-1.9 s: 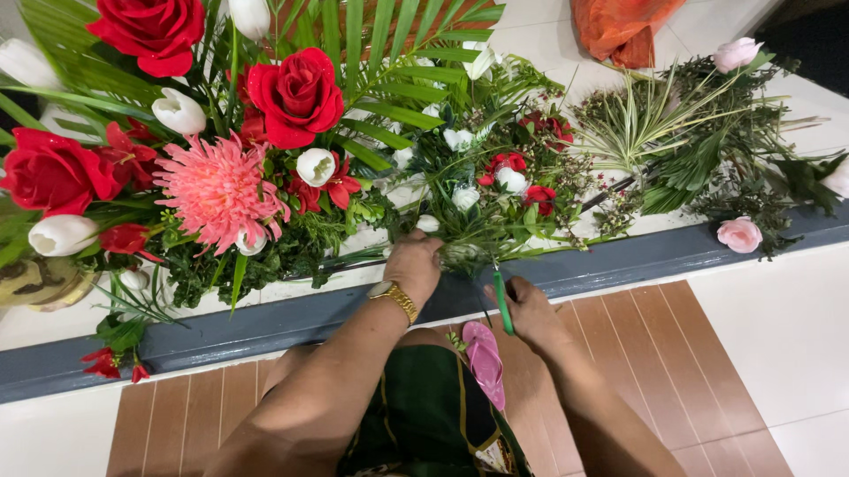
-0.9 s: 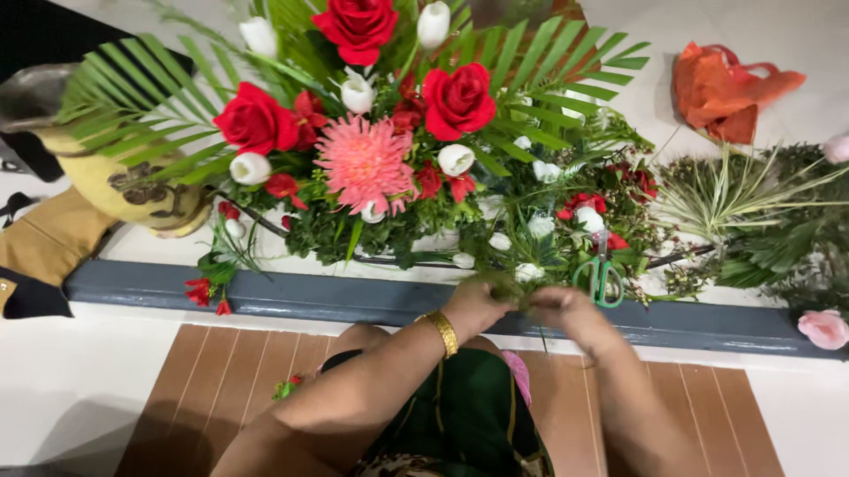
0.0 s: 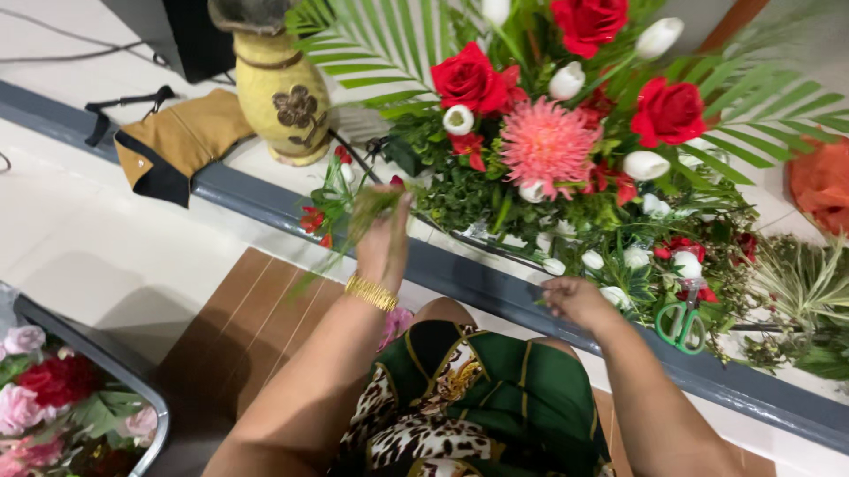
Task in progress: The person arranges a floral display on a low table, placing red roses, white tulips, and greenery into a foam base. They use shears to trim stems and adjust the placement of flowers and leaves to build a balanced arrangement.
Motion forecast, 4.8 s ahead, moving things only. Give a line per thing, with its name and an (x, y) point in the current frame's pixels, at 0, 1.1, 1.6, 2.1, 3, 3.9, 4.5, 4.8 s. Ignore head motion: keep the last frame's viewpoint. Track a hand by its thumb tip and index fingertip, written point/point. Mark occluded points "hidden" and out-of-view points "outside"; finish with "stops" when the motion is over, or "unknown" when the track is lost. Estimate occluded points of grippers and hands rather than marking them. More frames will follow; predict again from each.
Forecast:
feathery green sprig: (365, 216) (458, 185) (448, 190) (446, 189) (454, 190) (443, 186) stops
left hand: (409, 202)/(405, 199) (466, 170)/(465, 161) (460, 177)/(457, 167) (461, 179)/(458, 163) (448, 174)/(448, 167) (371, 224)/(350, 211) (481, 328)/(484, 313) (466, 347)/(482, 344)
right hand: (545, 297)/(540, 287) (608, 194)/(612, 188) (587, 160)/(588, 156) (584, 170)/(584, 167) (564, 181)/(562, 179) (587, 265)/(583, 272) (522, 307)/(519, 297) (531, 314)/(527, 304)

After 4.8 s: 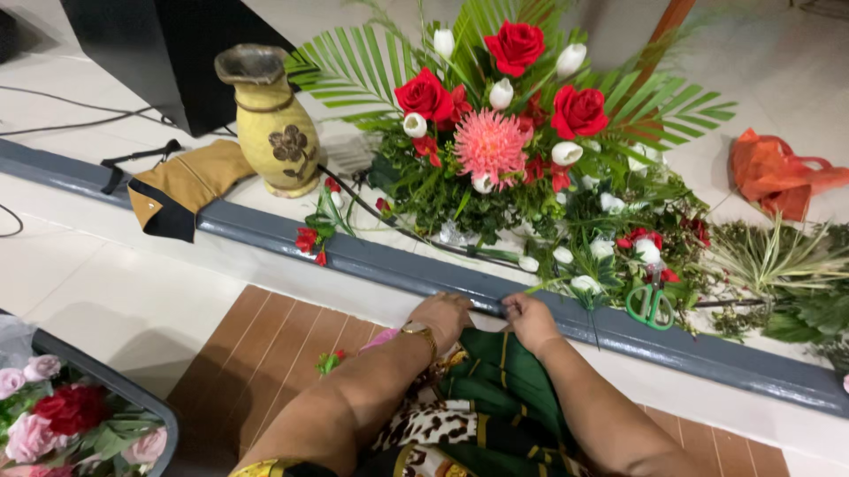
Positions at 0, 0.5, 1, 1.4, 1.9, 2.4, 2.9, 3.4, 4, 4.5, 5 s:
left hand: (456, 335)/(469, 331) (467, 314)/(465, 311) (466, 311)/(463, 308) (465, 310)/(462, 309) (460, 308)/(456, 310) (456, 310)/(459, 308) (456, 309)/(458, 312) (453, 324)/(459, 314) (463, 308)/(458, 305) (466, 340)/(454, 298) (470, 331)/(459, 296)
right hand: (511, 307)/(506, 300) (517, 310)/(512, 304) (516, 308)/(511, 302) (517, 307)/(513, 304) (518, 306)/(515, 303) (517, 306)/(513, 302) (522, 307)/(517, 302) stops

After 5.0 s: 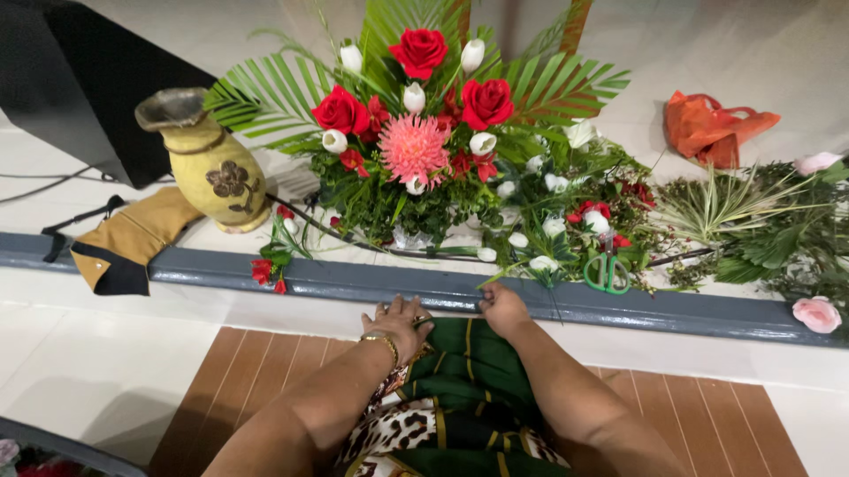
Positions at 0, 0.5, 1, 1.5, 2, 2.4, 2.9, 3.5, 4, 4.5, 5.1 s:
arrangement of red roses, white tulips and palm leaves: (414, 134) (414, 134) (414, 134) (414, 134) (414, 134) (414, 134) (414, 134) (414, 134) (424, 156) (425, 152) (423, 143)
loose bunch of small white flowers with green leaves: (548, 225) (548, 225) (548, 225) (563, 250) (578, 232) (561, 231) stops
left hand: (429, 326)/(416, 295) (442, 311)/(443, 279) (428, 322)/(426, 295) (425, 318)/(424, 295) (425, 316)/(424, 291) (421, 314)/(412, 297) (419, 326)/(392, 302) (394, 274)/(381, 254) (406, 253)/(406, 240) (403, 235)/(404, 227) (395, 221)/(399, 215)
right hand: (481, 304)/(483, 289) (485, 283)/(486, 261) (489, 255)/(489, 237) (537, 265)/(542, 249) (528, 245)/(529, 241) (482, 286)/(478, 274) (478, 306)/(481, 305) (435, 265)/(443, 262) (446, 242)/(451, 231) (446, 240)/(453, 230) (439, 218)/(446, 210)

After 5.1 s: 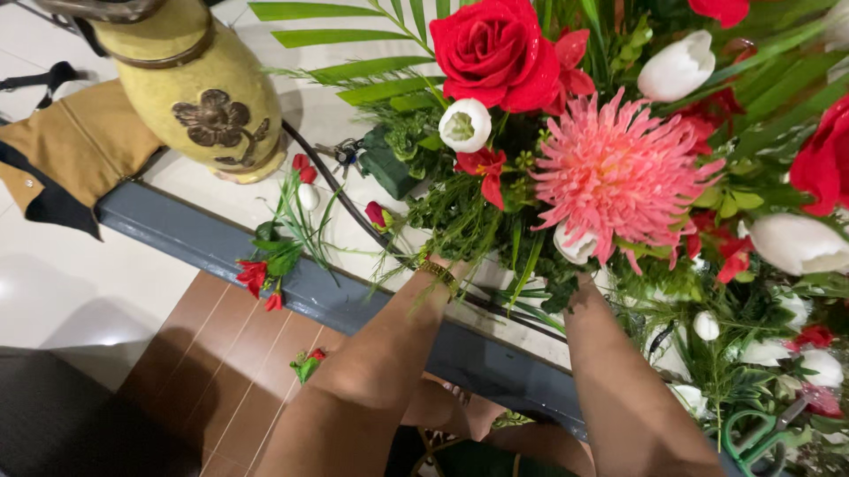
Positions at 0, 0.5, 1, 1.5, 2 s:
arrangement of red roses, white tulips and palm leaves: (626, 143) (635, 132) (681, 112) stops
left hand: (477, 198)/(484, 187) (486, 194)/(491, 177) (461, 232)/(452, 212) (468, 298)/(471, 273) (489, 426)/(497, 404)
right hand: (537, 207)/(550, 196) (540, 193)/(554, 184) (535, 250)/(548, 240) (548, 283)/(538, 278) (448, 367)/(444, 345)

